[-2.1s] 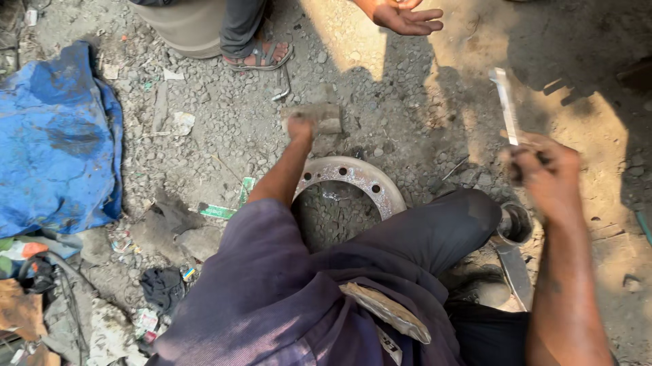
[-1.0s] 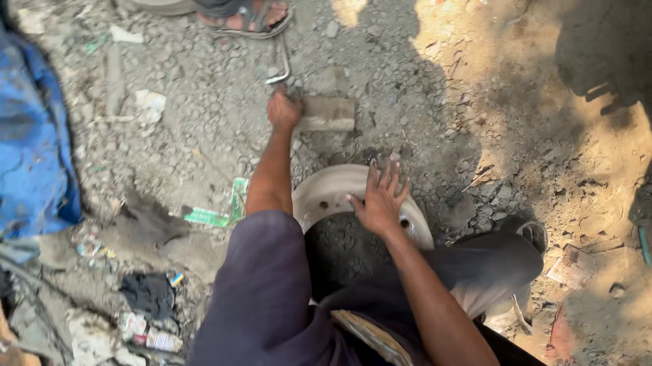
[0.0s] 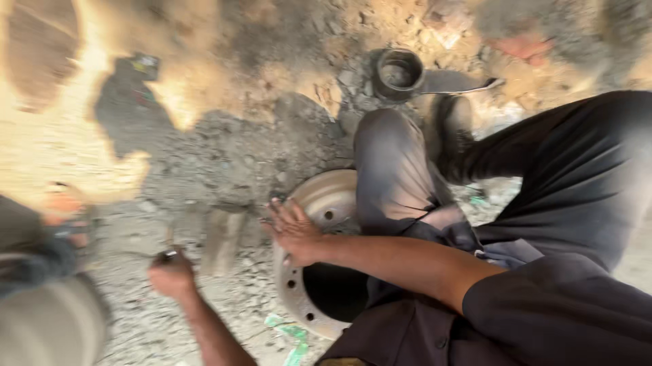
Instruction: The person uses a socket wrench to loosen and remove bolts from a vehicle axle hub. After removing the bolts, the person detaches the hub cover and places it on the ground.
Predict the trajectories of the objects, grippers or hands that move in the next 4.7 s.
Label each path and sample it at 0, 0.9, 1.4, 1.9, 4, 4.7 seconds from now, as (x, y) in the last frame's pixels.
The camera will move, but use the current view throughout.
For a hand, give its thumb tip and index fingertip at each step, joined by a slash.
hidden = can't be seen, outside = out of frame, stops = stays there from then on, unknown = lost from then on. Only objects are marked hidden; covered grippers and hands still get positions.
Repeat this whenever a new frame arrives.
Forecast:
L-shaped socket wrench: (166, 256) (490, 67) (602, 29) (486, 67) (564, 37) (539, 45)
clear plastic bag: hidden hidden (526, 151) (526, 151) outside (573, 15)
left hand: (177, 240)/(166, 248) (317, 121)/(303, 113) (413, 76)/(400, 76) (412, 86)/(401, 90) (451, 108)/(441, 113) (447, 112)/(440, 121)
right hand: (291, 270)/(264, 222) (354, 96)/(355, 85) (416, 68)/(414, 61) (605, 83)/(605, 79) (607, 12)/(613, 7) (519, 31)/(518, 25)

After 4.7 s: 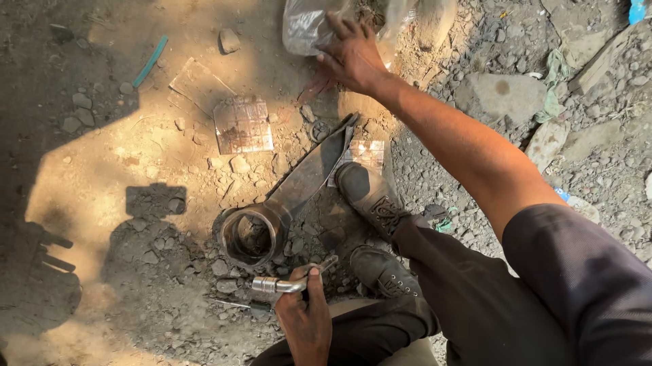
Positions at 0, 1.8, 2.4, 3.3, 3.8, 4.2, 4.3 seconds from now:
L-shaped socket wrench: (289, 286) (294, 285) (323, 280) (290, 284) (275, 263) (216, 360) outside
clear plastic bag: (341, 22) hidden (383, 24) stops
left hand: (312, 270)/(318, 270) (317, 271)/(325, 271) (351, 277)/(347, 262) (318, 273)/(326, 275) (289, 253)/(300, 254) (253, 348)/(247, 332) outside/(241, 355)

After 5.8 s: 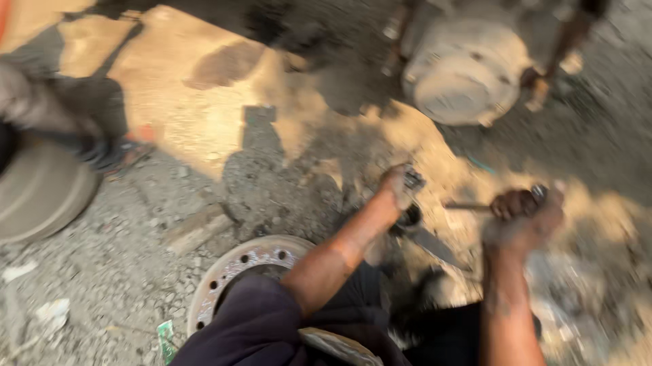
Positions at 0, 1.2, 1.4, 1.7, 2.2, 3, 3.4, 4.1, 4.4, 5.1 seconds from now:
L-shaped socket wrench: (499, 206) (466, 180) (467, 179) (465, 164) (467, 155) (463, 157) (471, 162) (453, 159) (430, 158) (416, 143)
left hand: (412, 157)/(416, 156) (463, 135)/(474, 143) (497, 139)/(491, 153) (461, 143)/(457, 148) (461, 201)/(436, 189) (436, 190)/(446, 203) (458, 232)/(458, 217) (411, 185)/(421, 197) (384, 182)/(394, 182) (383, 166)/(389, 178)
right hand: (564, 186)/(536, 205) (481, 209)/(479, 200) (470, 190)/(458, 190) (467, 171)/(455, 168) (465, 162)/(450, 155) (465, 160)/(452, 159) (457, 159)/(451, 164) (453, 161)/(444, 160) (435, 156)/(426, 156) (428, 142)/(418, 136)

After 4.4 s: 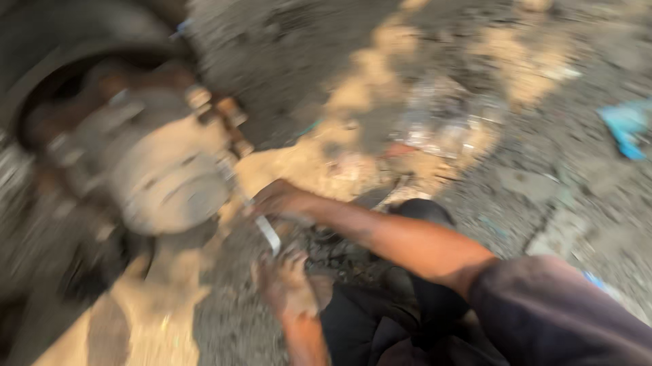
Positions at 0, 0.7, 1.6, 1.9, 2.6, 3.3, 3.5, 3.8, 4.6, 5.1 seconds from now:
L-shaped socket wrench: (256, 213) (240, 215) (258, 210) (254, 210) (257, 204) (276, 198) (286, 201) (291, 208) (315, 175) (317, 173)
left hand: (262, 265)/(270, 249) (253, 251)/(270, 245) (273, 254)/(281, 247) (276, 246)/(290, 238) (268, 248)/(286, 236) (226, 173)/(236, 164) (230, 172)/(240, 163) (235, 185)/(245, 181) (428, 144)/(430, 144) (400, 161)/(400, 163)
right hand: (254, 211)/(253, 215) (238, 211)/(233, 213) (255, 204)/(257, 207) (251, 201)/(252, 205) (253, 202)/(256, 203) (271, 195)/(272, 197) (278, 197)/(282, 202) (282, 208)/(291, 206) (319, 188)/(320, 188) (320, 183)/(321, 186)

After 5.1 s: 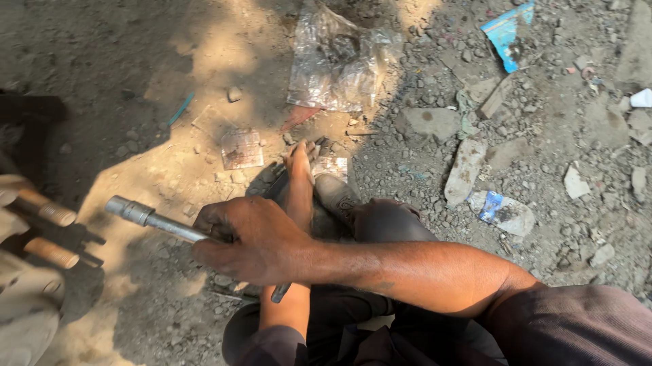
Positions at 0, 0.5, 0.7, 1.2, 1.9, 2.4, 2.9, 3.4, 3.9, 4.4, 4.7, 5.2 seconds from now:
L-shaped socket wrench: (188, 234) (189, 260) (166, 265) (138, 271) (144, 285) (137, 299) (144, 288) (143, 291) (147, 286) (143, 284) (137, 297) (140, 288)
left hand: (303, 133)/(305, 133) (230, 228)/(232, 219) (181, 273)/(194, 261) (186, 354)/(174, 337) (213, 323)/(180, 330) (182, 333)/(202, 308) (183, 333)/(191, 311) (192, 324)/(206, 303) outside/(203, 326) (184, 334)/(216, 302) (183, 327)/(202, 312) (224, 337)/(179, 359)
right hand: (197, 253)/(204, 246) (163, 258)/(178, 267) (133, 259)/(151, 273) (132, 264)/(136, 278) (119, 266)/(129, 278) (123, 273)/(125, 286) (131, 294)/(146, 284) (137, 295)/(149, 282) (133, 293)/(149, 280) (135, 295)/(149, 289) (131, 289)/(145, 295) (137, 306)/(158, 287)

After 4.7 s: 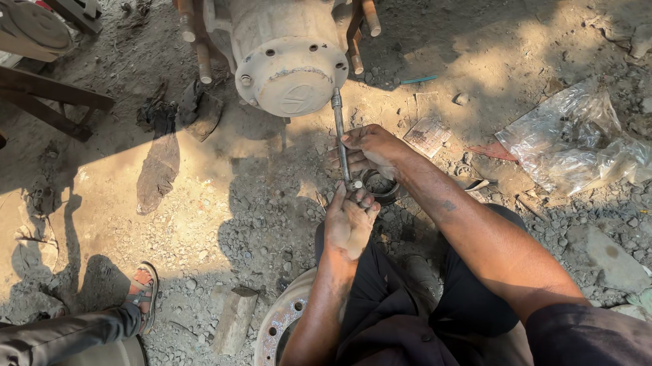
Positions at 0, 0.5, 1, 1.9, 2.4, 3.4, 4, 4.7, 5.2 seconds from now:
L-shaped socket wrench: (341, 142) (341, 141) (337, 144) (339, 140) (344, 142) (353, 130) (354, 129) (350, 145) (353, 149)
left hand: (339, 182)/(357, 185) (374, 201)/(347, 185) (330, 187)/(340, 183) (341, 185)/(354, 186) (356, 194)/(339, 178) (355, 183)/(344, 174) (374, 176)/(352, 170) (354, 178)/(355, 178) (326, 153)/(336, 149)
right hand: (343, 136)/(341, 147) (333, 148)/(345, 151) (334, 143)/(334, 148) (336, 135)/(331, 145) (334, 141)/(340, 145) (354, 115)/(355, 118) (357, 118)/(358, 121) (349, 125)/(345, 127) (350, 135)/(349, 144)

